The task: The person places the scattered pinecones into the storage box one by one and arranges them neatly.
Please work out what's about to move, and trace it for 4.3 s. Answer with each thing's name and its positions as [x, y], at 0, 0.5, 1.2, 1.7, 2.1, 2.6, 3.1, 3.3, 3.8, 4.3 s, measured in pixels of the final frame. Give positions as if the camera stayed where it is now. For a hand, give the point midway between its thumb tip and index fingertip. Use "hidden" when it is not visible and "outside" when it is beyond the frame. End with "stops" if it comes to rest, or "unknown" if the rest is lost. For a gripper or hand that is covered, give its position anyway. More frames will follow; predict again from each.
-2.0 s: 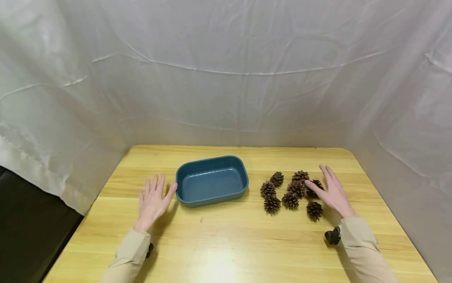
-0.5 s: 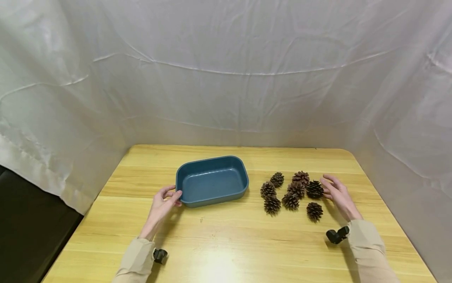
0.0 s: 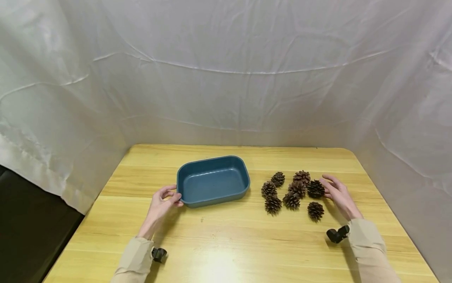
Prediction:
teal plastic storage box: [213, 182] [219, 191] [222, 197] stops
brown pinecone: [316, 189] [316, 189] [316, 189] [315, 189] [315, 189] [316, 181] [313, 177] [309, 175] [293, 173] [276, 170]
left hand: [180, 191] [184, 197] [187, 201] stops
right hand: [323, 177] [321, 179] [316, 181] [315, 182] [315, 181] [316, 176] [312, 170] [308, 169] [293, 167] [275, 165]

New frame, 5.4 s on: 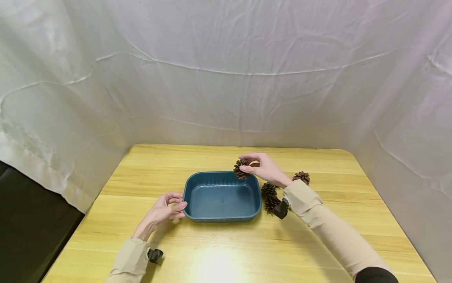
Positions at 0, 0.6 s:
brown pinecone: [242, 169] [227, 173]
right hand: [240, 162] [224, 169]

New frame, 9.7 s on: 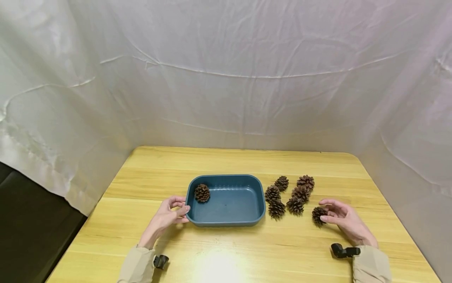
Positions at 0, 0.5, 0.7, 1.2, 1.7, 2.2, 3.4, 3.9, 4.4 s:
brown pinecone: [320, 216] [320, 215] [320, 213] [320, 211] [319, 206] [321, 204] [323, 197] [322, 192] [316, 185]
right hand: [322, 211] [322, 213] [321, 213] [323, 211] [324, 207] [327, 205] [327, 197] [326, 190] [318, 183]

